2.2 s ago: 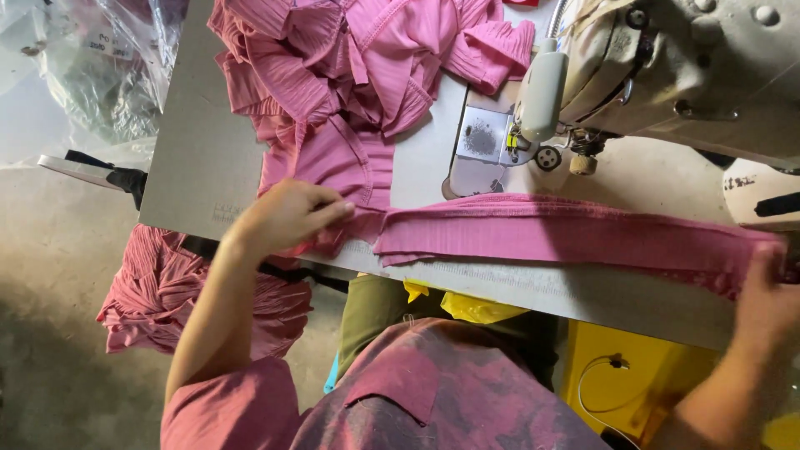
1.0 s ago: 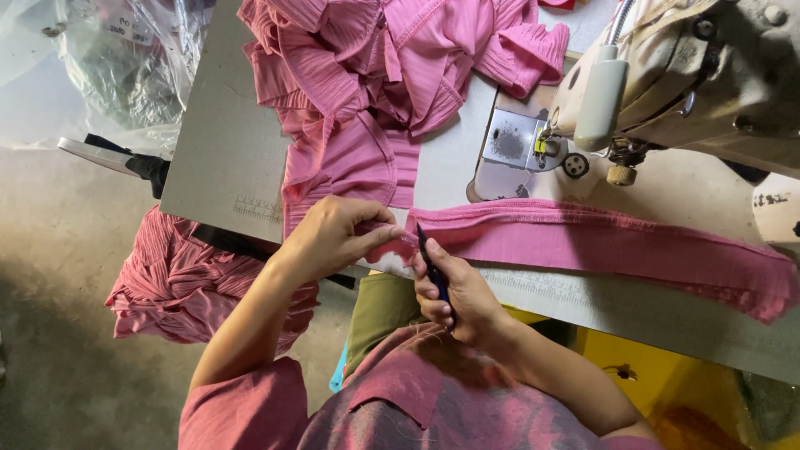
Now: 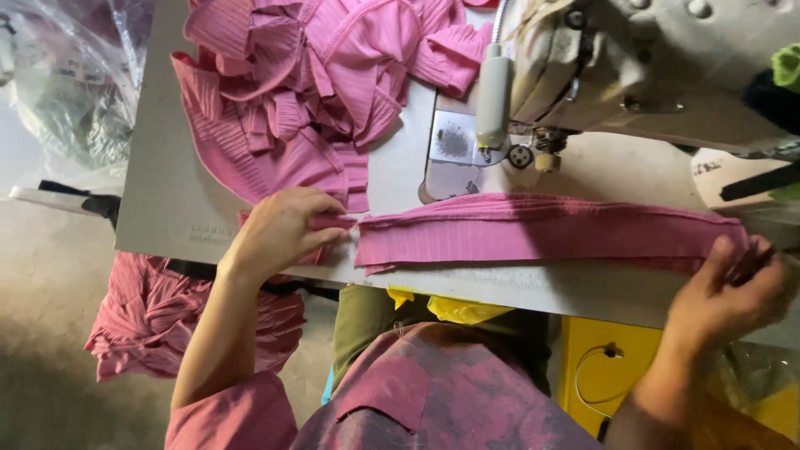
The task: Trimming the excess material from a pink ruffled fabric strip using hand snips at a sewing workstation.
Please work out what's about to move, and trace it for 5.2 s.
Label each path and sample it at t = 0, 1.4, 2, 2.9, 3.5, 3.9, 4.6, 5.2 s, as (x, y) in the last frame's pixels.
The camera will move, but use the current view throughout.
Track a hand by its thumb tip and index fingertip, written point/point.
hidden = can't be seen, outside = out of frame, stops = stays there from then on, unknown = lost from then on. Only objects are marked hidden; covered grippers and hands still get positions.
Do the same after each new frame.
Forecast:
dark thread snips: (748, 265) (441, 278) (784, 235) (406, 276) hidden hidden (765, 241) (376, 282)
pink fabric strip: (550, 236) (573, 229) hidden hidden hidden hidden hidden hidden
pink fabric strip: (212, 144) (271, 171) (540, 233) (553, 226) (553, 226) (553, 226) hidden hidden
pink fabric strip: hidden hidden (249, 70) (212, 128) (522, 291) (549, 267) (539, 227) (534, 232)
left hand: (347, 232)/(344, 215) (394, 289)/(403, 272) (364, 246)/(361, 238) (342, 248)/(353, 231) (331, 298)/(354, 275) (321, 262)/(298, 279) (334, 228)/(334, 215) (320, 248)/(334, 236)
right hand: (724, 235)/(745, 232) (406, 296)/(418, 279) (761, 223)/outside (369, 290)/(379, 258) (742, 284)/(649, 264) (782, 243)/(780, 240) (744, 222)/(764, 224) (369, 249)/(350, 278)

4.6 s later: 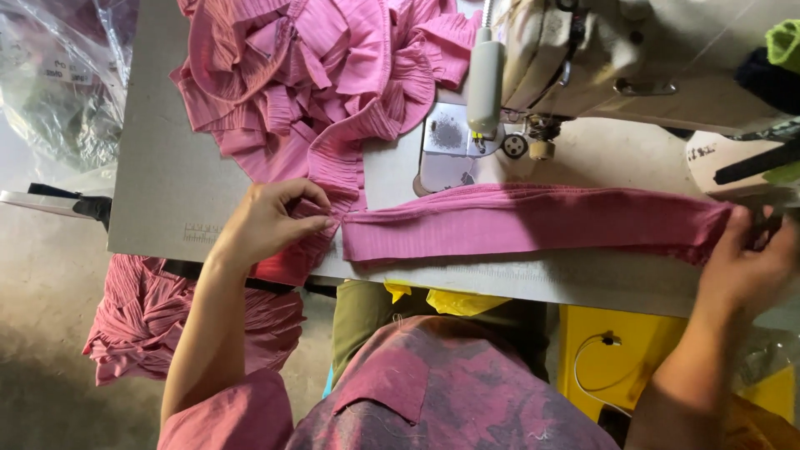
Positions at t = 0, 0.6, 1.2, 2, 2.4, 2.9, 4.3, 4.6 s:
dark thread snips: (762, 230) (375, 279) (439, 256) (762, 233) (746, 221) (397, 292) (481, 318) (758, 324)
pink fabric strip: (350, 135) (338, 143) (319, 176) (537, 234) (536, 220) stops
pink fabric strip: hidden hidden hidden hidden (300, 161) (293, 193) (376, 318) (520, 286)
left hand: (332, 226)/(332, 213) (319, 247)/(332, 235) (349, 284)/(350, 258) (358, 239)/(353, 231) (335, 230)/(314, 226) (326, 234)/(320, 235) (314, 315)/(337, 297) (258, 293)/(288, 289)
right hand: (742, 211)/(762, 213) (368, 246)/(350, 276) (465, 247)/(471, 255) (748, 212)/(750, 221) (731, 210)/(748, 210) (401, 257)/(372, 286) (446, 327)/(455, 324) (779, 282)/(745, 269)

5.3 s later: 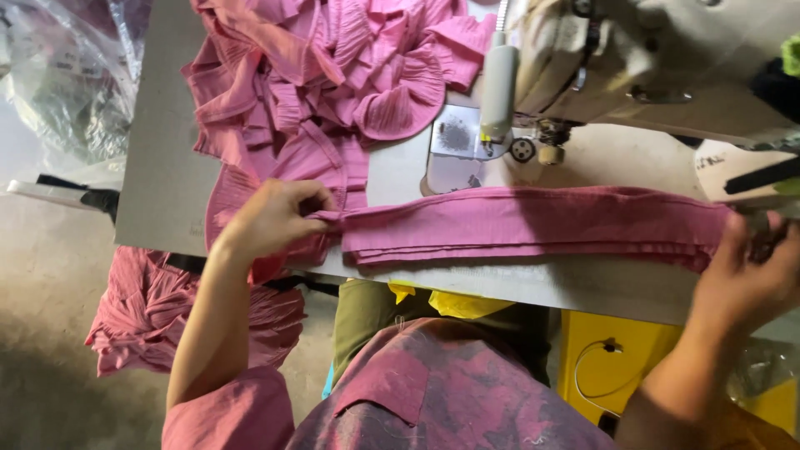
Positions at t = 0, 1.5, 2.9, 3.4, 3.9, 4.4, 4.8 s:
dark thread snips: (762, 238) (445, 282) outside (772, 230) (540, 295) (377, 267) (403, 260)
pink fabric strip: (231, 162) (241, 206) (565, 228) (550, 225) (555, 218) stops
pink fabric strip: hidden hidden (236, 146) (233, 143) (228, 145) (221, 147) (232, 168)
left hand: (329, 228)/(334, 220) (374, 290)/(391, 259) (318, 239)/(293, 235) (313, 214)/(322, 215) (323, 219)/(327, 222) (326, 231)/(328, 227) (345, 265)/(350, 259)
right hand: (734, 215)/(756, 227) (435, 285)/(438, 284) (789, 218)/outside (768, 208)/(786, 214) (554, 289)/(500, 279) (375, 231)/(350, 261) (385, 253)/(379, 266)

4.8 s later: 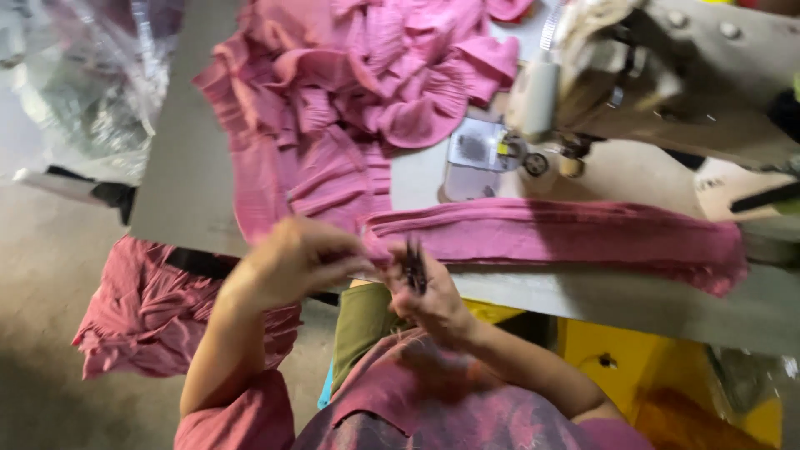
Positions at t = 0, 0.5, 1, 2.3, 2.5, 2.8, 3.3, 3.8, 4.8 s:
dark thread snips: (414, 266) outside (772, 273) hidden hidden (764, 292) outside (787, 255) (397, 271)
pink fabric strip: (254, 169) (562, 278) (550, 239) (578, 237) (578, 237) (578, 237) hidden hidden hidden
pink fabric strip: hidden (296, 130) (292, 132) (357, 205) (507, 253) (571, 271) (553, 241) (561, 241) (566, 236)
pink fabric strip: hidden hidden hidden hidden (281, 92) (352, 183) (372, 183) (371, 176) (343, 178)
left hand: (363, 267)/(367, 262) (355, 270)/(359, 271) (370, 225)/(367, 234) (381, 286)/(424, 267) (251, 182)/(246, 210) (323, 285)/(289, 275) (349, 227)/(338, 241) (369, 221)/(368, 215) (356, 235)/(355, 233)
right hand: (397, 259)/(389, 271) outside (738, 240)/(764, 245) (535, 383)/(506, 352) (769, 336)/(778, 325) (786, 269)/(788, 268) (788, 250)/outside (778, 241)/(789, 245) (397, 236)/(377, 264)

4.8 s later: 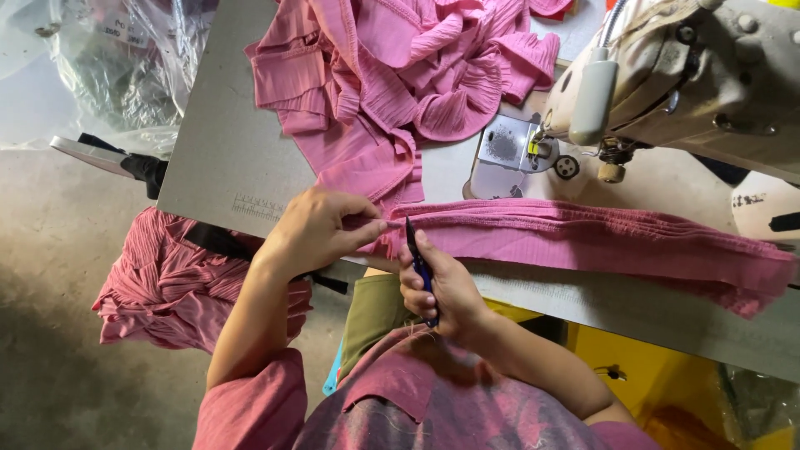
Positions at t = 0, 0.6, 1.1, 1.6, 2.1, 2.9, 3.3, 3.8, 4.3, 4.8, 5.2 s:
dark thread snips: (420, 267) (799, 360) (719, 310) (422, 271) (416, 265) (760, 342) outside (633, 279) (421, 266) (461, 274) (655, 261)
pink fabric strip: (375, 169) (589, 296) (593, 241) (593, 241) (593, 241) (593, 241) hidden hidden hidden hidden hidden
pink fabric strip: hidden (375, 81) (442, 117) (432, 116) (434, 118) (559, 282) (598, 255) (616, 238) stops
pink fabric strip: hidden hidden hidden hidden hidden (367, 100) (371, 130) (340, 133) (315, 148) (339, 155) (517, 249)
left hand: (384, 228)/(383, 225) (375, 267)/(383, 268) (386, 233)/(392, 214) (380, 221)/(370, 211) (380, 226)/(378, 221) (353, 289)/(370, 280) (401, 235)/(400, 222) (390, 220)/(383, 207) (380, 226)/(385, 225) (421, 275)/(429, 261) (471, 255)/(454, 256)
right hand: (423, 232)/(400, 258) outside (714, 284)/(667, 298) (425, 240)/(393, 261) (421, 231)/(391, 256) (762, 300)/(744, 312) outside (741, 285)/(717, 291) (424, 233)/(395, 261) (429, 281)/(444, 281) (639, 252)/(650, 245)

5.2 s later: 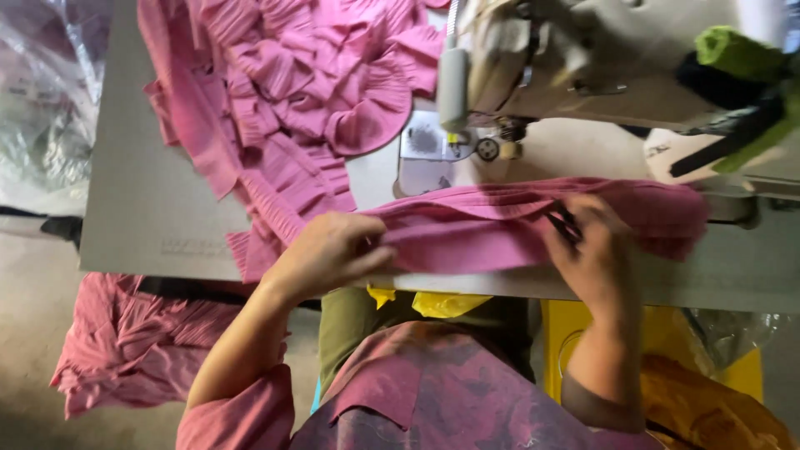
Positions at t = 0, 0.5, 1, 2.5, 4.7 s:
dark thread snips: (566, 225) (760, 241) (689, 251) (723, 265) (744, 281)
pink fabric strip: (388, 246) (528, 234) (513, 197) (513, 197) hidden
pink fabric strip: hidden (212, 101) (216, 135) (530, 239) (526, 213)
pink fabric strip: hidden hidden hidden (230, 161) (536, 264)
left hand: (390, 254)/(375, 258) (309, 263)/(314, 268) (305, 234)/(314, 226) (280, 246)/(278, 231) (308, 274)/(301, 279)
right hand: (549, 219)/(560, 210) (738, 214)/(735, 221) (674, 231)/(681, 228) (743, 212)/(737, 216) (768, 225)/(762, 217)

